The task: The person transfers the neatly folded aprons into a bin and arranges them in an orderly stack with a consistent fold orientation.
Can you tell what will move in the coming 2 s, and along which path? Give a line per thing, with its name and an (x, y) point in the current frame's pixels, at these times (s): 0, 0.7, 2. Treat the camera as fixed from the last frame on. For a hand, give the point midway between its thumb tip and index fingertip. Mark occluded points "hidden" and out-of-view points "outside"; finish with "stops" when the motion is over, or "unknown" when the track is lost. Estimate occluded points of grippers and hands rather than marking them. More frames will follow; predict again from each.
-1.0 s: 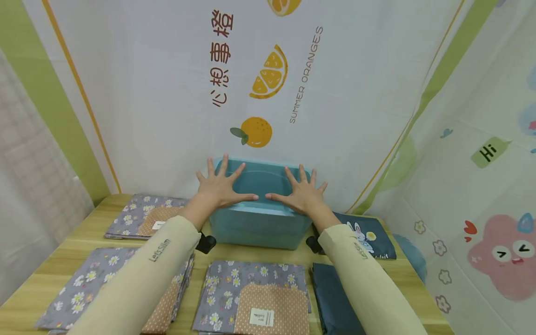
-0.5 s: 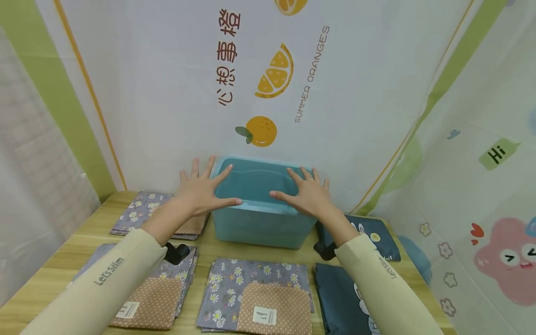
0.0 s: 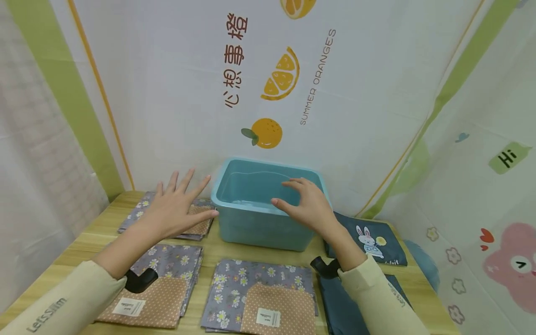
left hand: (208, 193) (154, 204) (136, 206)
right hand: (273, 193) (244, 218) (192, 215)

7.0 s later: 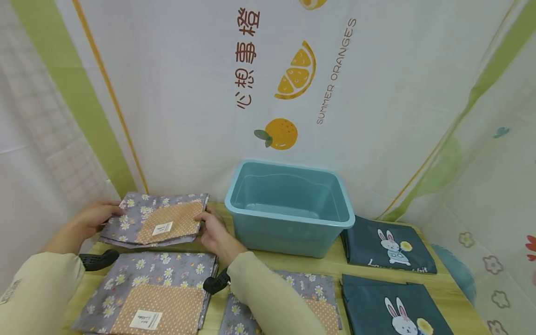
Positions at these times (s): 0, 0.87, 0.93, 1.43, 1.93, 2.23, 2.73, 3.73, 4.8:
purple daisy apron with orange dotted pocket: (157, 221) (132, 219) (133, 219) (138, 213) (159, 203) (194, 197) (248, 185) (274, 195) (273, 208)
right hand: (192, 211) (181, 205) (182, 205) (199, 198) (219, 189) (247, 181) (293, 173) (310, 193) (300, 208)

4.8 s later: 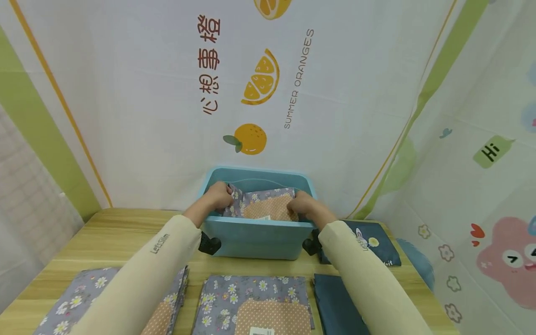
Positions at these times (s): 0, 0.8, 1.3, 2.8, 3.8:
purple daisy apron with orange dotted pocket: (260, 207) (259, 211) (259, 212) (245, 219) (245, 219)
left hand: (222, 199) (222, 203) (221, 204) (194, 196) (74, 260)
right hand: (287, 205) (281, 209) (280, 210) (251, 187) (221, 221)

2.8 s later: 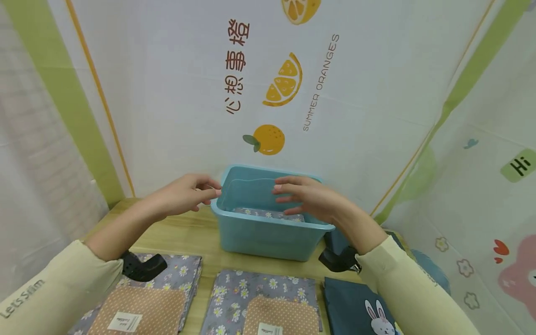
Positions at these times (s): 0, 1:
left hand: (217, 192) (105, 245)
right hand: (271, 186) (244, 216)

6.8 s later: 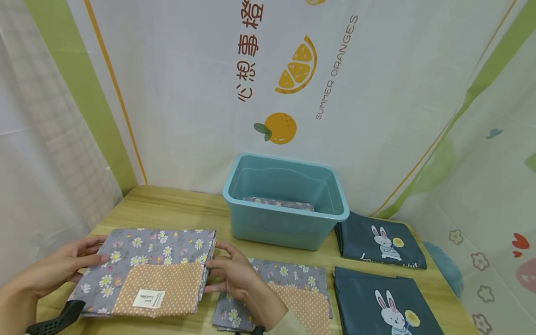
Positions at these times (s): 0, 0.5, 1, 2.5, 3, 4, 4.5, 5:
purple daisy apron with orange dotted pocket: (145, 272) (146, 271) (156, 265) (261, 217) (281, 194) (285, 181) (285, 184) (284, 188)
right hand: (205, 254) (205, 257) (217, 247) (321, 204) (332, 187) (323, 177) stops

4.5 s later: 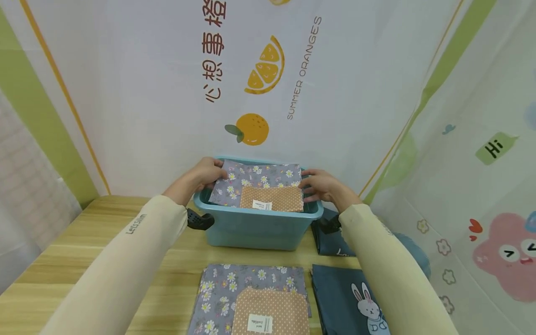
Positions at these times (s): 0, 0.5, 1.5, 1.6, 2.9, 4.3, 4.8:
purple daisy apron with orange dotted pocket: (259, 186) (259, 190) (257, 202) stops
left hand: (222, 170) (222, 168) (212, 184) (209, 188) (193, 238) (203, 255) (203, 257)
right hand: (296, 179) (296, 179) (311, 190) (311, 193) (306, 251) (290, 258) (291, 255)

